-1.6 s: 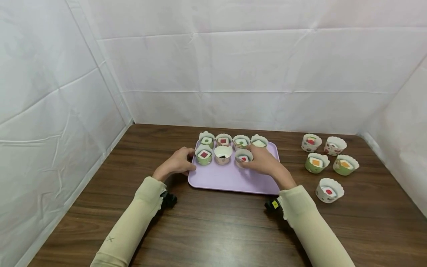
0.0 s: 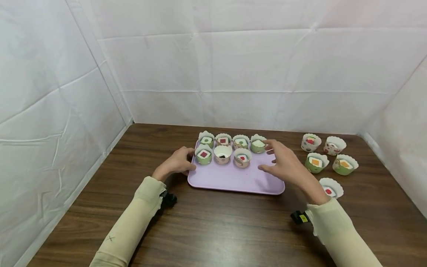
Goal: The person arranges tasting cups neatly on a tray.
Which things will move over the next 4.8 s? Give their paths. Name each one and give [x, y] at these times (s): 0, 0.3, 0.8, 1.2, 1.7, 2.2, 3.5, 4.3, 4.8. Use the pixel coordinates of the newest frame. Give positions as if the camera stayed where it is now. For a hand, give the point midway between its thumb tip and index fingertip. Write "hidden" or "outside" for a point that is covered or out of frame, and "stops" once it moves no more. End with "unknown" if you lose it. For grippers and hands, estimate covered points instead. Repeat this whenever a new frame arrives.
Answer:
white paper cup with red-topped sample: [330, 190] [330, 190] [330, 190] [330, 190] [330, 190] [330, 190] [328, 184] [325, 180] [319, 174]
right hand: [262, 153] [276, 154] [303, 167] [320, 173] [325, 181] [324, 187] [322, 181] [317, 177] [312, 170]

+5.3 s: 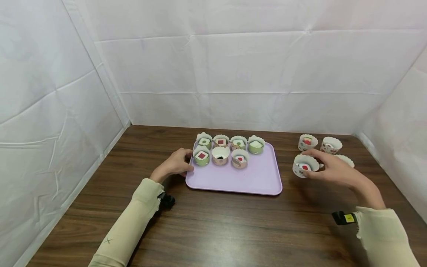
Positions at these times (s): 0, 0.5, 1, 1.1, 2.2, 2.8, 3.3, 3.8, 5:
white paper cup with red-topped sample: [306, 167] [289, 160] [270, 155] [268, 154] [261, 158] stops
right hand: [299, 164] [284, 159] [266, 153] [265, 152] [259, 155] [259, 156] [259, 156] [262, 153] [312, 143]

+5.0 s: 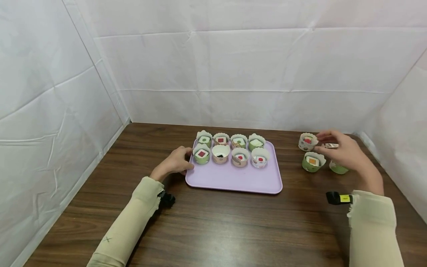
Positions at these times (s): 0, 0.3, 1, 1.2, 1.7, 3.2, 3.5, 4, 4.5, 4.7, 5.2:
green paper cup with orange-topped sample: [340, 167] [340, 167] [340, 167] [341, 165] [341, 164] [345, 154] [339, 153] [331, 146] [309, 147] [299, 148] [272, 154]
right hand: [313, 142] [329, 144] [338, 152] [338, 154] [340, 156] [341, 148] [334, 147] [326, 142] [305, 142] [295, 145] [269, 152]

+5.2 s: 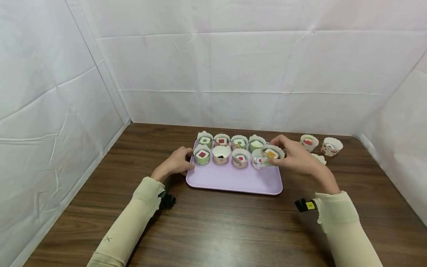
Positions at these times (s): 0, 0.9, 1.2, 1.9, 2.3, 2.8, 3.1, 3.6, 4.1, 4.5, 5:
green paper cup with orange-topped sample: [272, 155] [232, 164] [228, 164] [204, 173] [199, 173] stops
right hand: [269, 152] [232, 164] [227, 164] [204, 171] [200, 170] [201, 171] [211, 170] [222, 172] [247, 165] [280, 158] [305, 152]

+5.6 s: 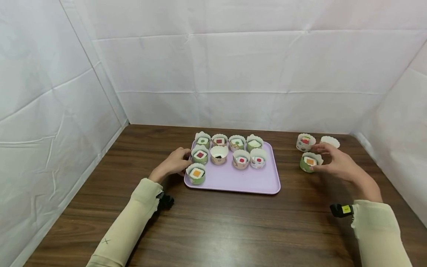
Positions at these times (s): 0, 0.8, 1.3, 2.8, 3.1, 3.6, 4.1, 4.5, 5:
green paper cup with orange-topped sample: [310, 162] [310, 162] [310, 162] [311, 160] [310, 158] [302, 154] [297, 154] [293, 154] [285, 157]
right hand: [308, 156] [308, 157] [306, 157] [307, 156] [305, 154] [298, 152] [293, 152] [289, 152] [280, 155]

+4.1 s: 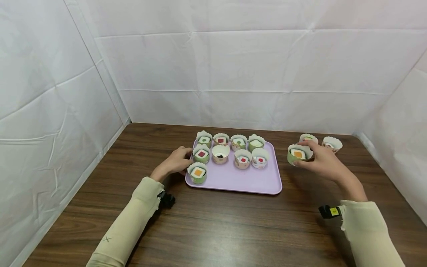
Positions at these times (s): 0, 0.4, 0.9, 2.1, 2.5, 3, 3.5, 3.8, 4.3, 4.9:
green paper cup with orange-topped sample: [300, 155] [295, 155] [287, 157] [268, 163] [260, 166] [244, 167] [226, 170] [221, 173] stops
right hand: [295, 152] [291, 153] [282, 155] [265, 162] [257, 166] [242, 166] [226, 169] [221, 169] stops

